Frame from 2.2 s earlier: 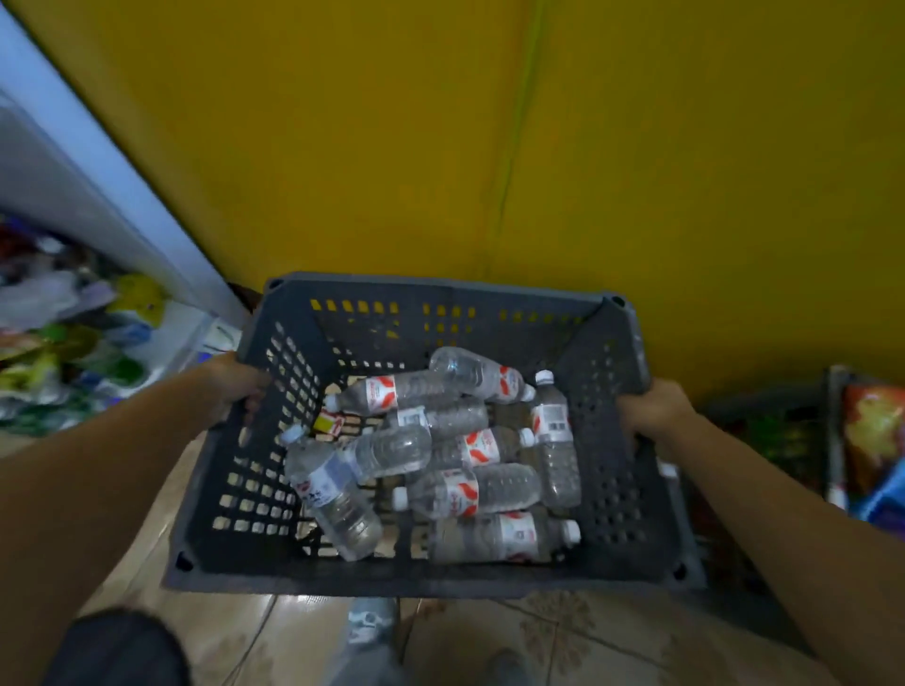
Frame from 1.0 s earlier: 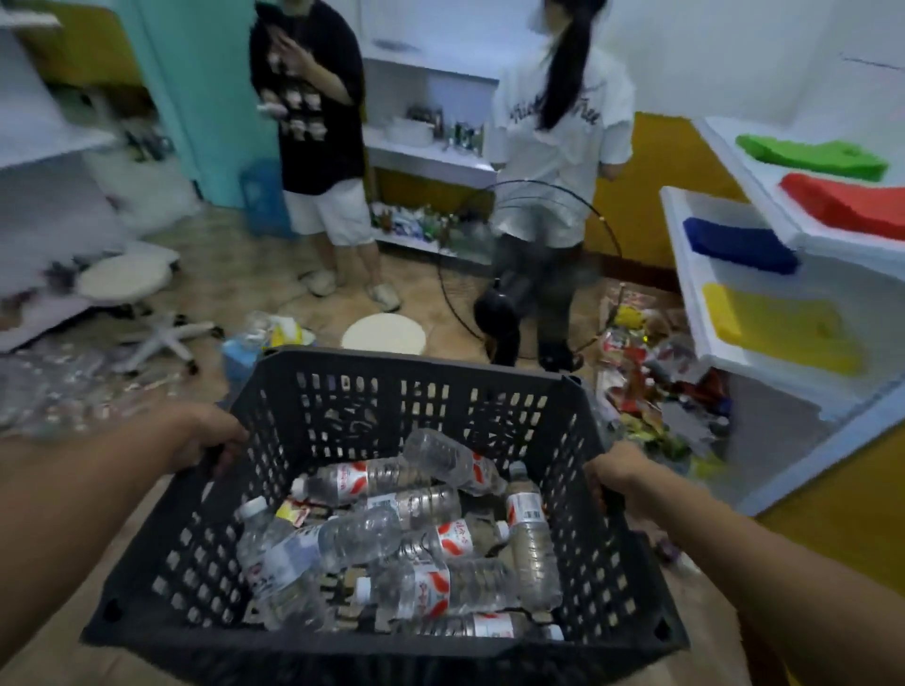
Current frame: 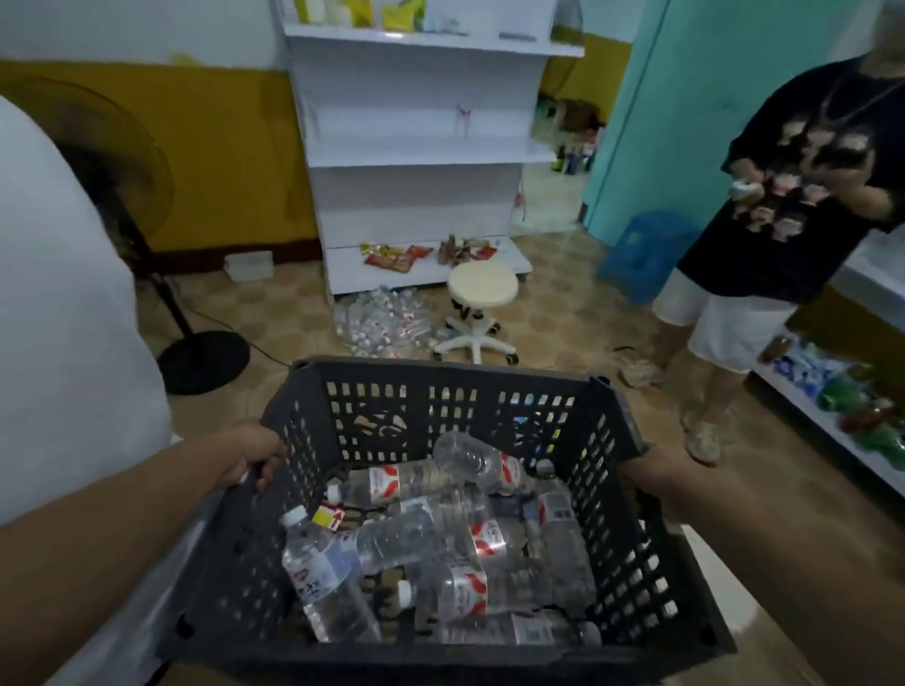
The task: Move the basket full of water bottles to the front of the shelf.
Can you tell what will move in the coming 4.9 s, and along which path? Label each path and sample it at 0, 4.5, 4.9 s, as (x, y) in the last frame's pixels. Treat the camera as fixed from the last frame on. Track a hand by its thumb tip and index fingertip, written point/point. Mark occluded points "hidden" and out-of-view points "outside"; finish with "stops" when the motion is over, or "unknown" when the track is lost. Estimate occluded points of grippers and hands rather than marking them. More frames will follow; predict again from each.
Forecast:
black plastic basket: (450, 516) hidden (541, 261)
clear water bottle with red and white label: (478, 540) hidden (544, 268)
clear water bottle with red and white label: (477, 588) hidden (547, 286)
clear water bottle with red and white label: (563, 537) hidden (560, 262)
clear water bottle with red and white label: (516, 629) hidden (557, 298)

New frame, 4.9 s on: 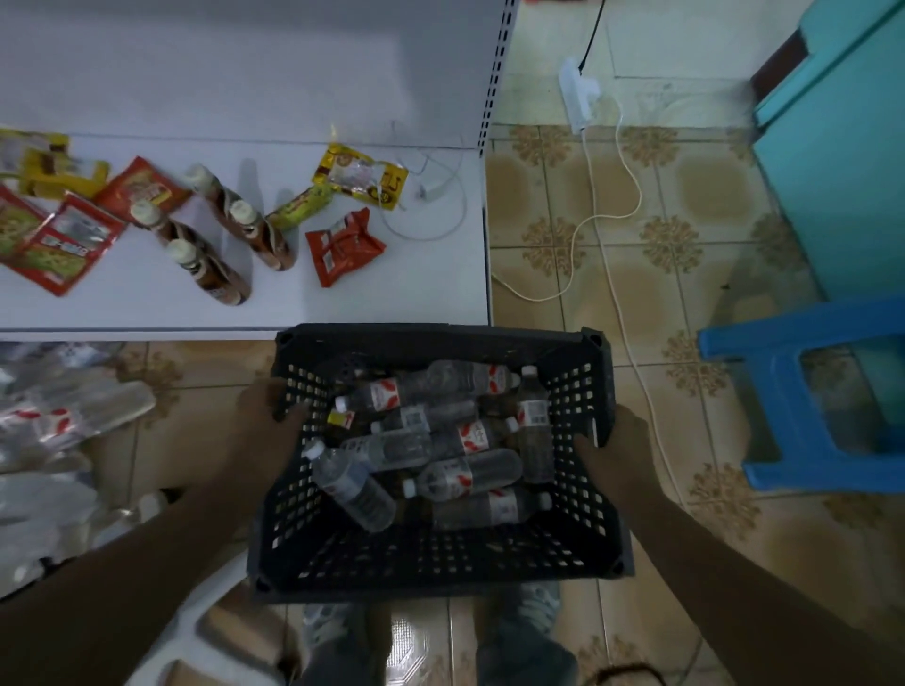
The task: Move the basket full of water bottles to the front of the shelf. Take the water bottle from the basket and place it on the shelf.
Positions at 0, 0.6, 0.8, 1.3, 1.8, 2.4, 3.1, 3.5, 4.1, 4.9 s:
right hand: (570, 430)/(595, 415) (73, 491)/(239, 370) unknown

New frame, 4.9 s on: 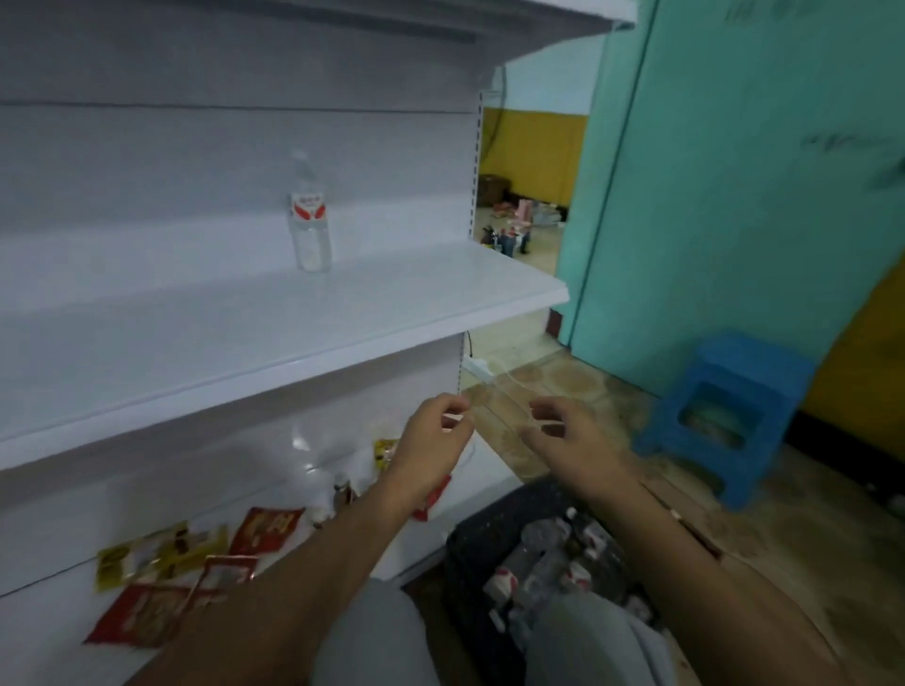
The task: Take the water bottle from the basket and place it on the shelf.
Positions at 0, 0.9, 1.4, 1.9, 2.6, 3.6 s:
clear water bottle with red and white label: hidden (593, 532) (577, 568) (578, 572) (581, 563) (518, 363)
left hand: (470, 414)/(474, 407) (583, 519)/(585, 512) (527, 596)/(528, 585) (515, 636)/(493, 635) (519, 631)/(504, 633) (476, 393)/(503, 356)
right hand: (517, 422)/(525, 400) (603, 520)/(607, 521) (558, 561)/(579, 567) (554, 570)/(579, 579) (559, 565)/(586, 569) (496, 387)/(519, 354)

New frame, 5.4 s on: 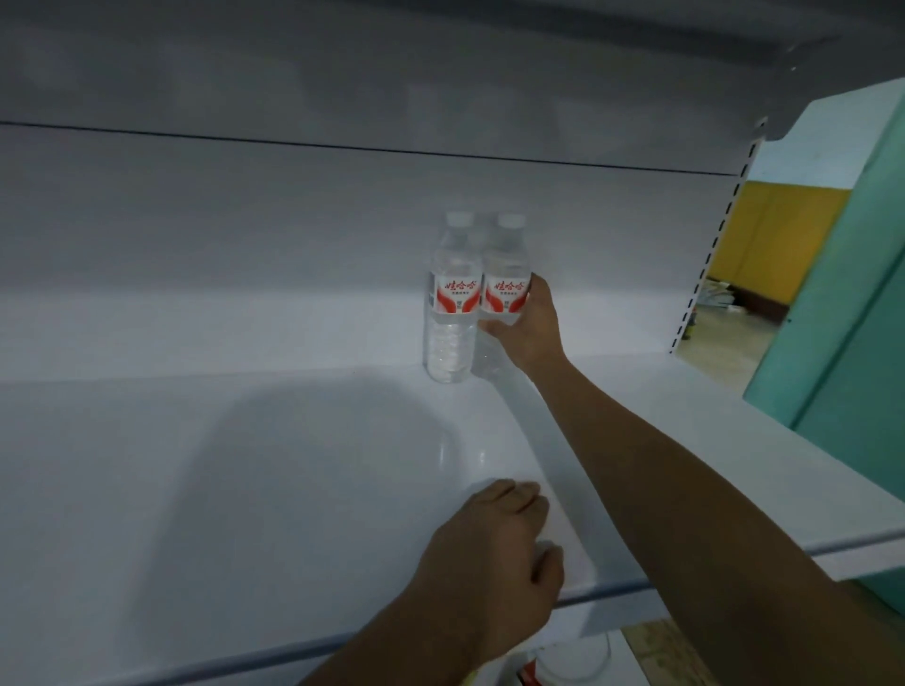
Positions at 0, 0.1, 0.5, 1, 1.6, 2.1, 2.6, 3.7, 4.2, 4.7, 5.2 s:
clear water bottle with red and white label: outside outside outside outside outside outside outside outside (632, 489) (585, 349) (554, 302)
right hand: (484, 322)/(516, 286) (479, 325)/(513, 299) (694, 468)/(744, 437) outside outside outside outside outside (564, 491)/(653, 457) (553, 353)/(598, 348) (523, 306)/(561, 300)

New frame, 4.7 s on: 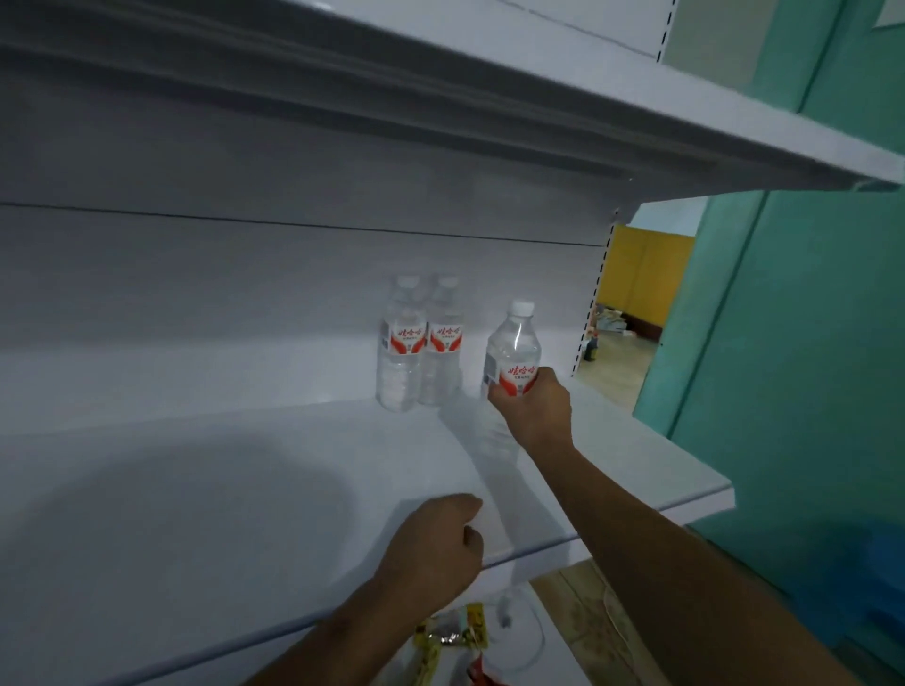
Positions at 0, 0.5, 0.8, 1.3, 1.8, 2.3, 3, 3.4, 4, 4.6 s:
clear water bottle with red and white label: (509, 379) (486, 342) stops
clear water bottle with red and white label: outside outside outside outside outside outside outside outside outside (740, 622)
left hand: (470, 518)/(477, 482) (477, 549)/(495, 530) (483, 558)/(503, 541) (480, 557)/(503, 539) (517, 557)/(533, 520) outside outside outside outside (693, 602)/(709, 599)
right hand: (487, 383)/(518, 378) (461, 346)/(489, 340) (464, 342)/(486, 336) (464, 350)/(484, 336) (554, 424)/(577, 406) outside outside outside outside (691, 638)/(716, 591)

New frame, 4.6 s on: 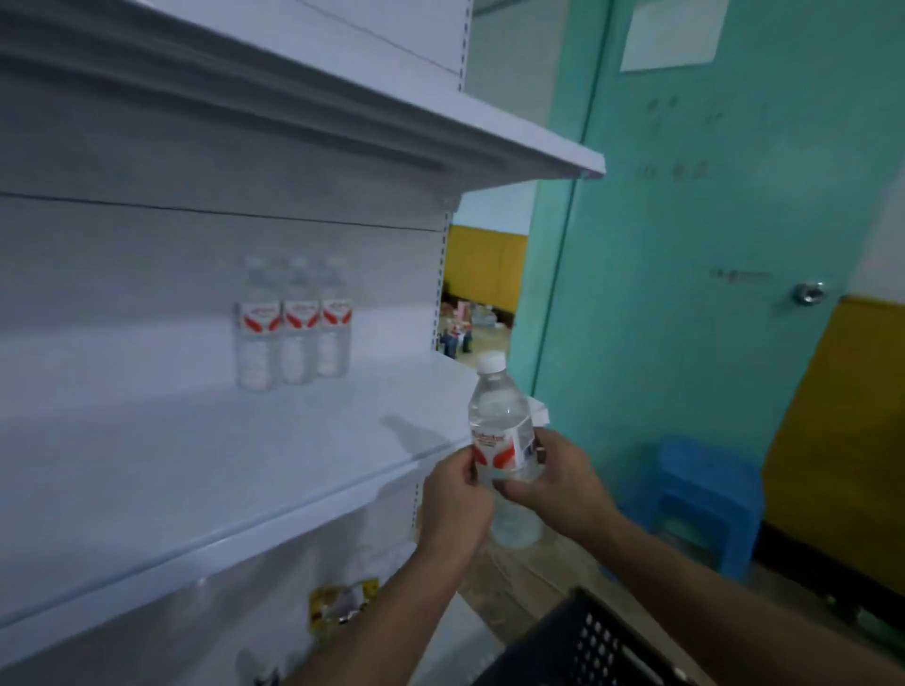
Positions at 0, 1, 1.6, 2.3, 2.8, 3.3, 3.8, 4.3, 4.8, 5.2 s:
clear water bottle with red and white label: (505, 450) (395, 355) (380, 319) (372, 312) (376, 302) hidden hidden hidden hidden hidden
clear water bottle with red and white label: outside outside outside outside outside outside outside outside outside (609, 638)
left hand: (492, 461)/(503, 458) (376, 391)/(384, 365) (403, 449)/(392, 425) (404, 451)/(398, 428) (454, 441)/(446, 420) (631, 667)/(626, 663) outside outside outside (607, 648)/(609, 652)
right hand: (493, 486)/(505, 451) (381, 395)/(394, 366) (377, 346)/(384, 326) (370, 334)/(369, 320) (465, 402)/(473, 375) outside/(713, 665) outside outside outside (600, 637)/(616, 620)

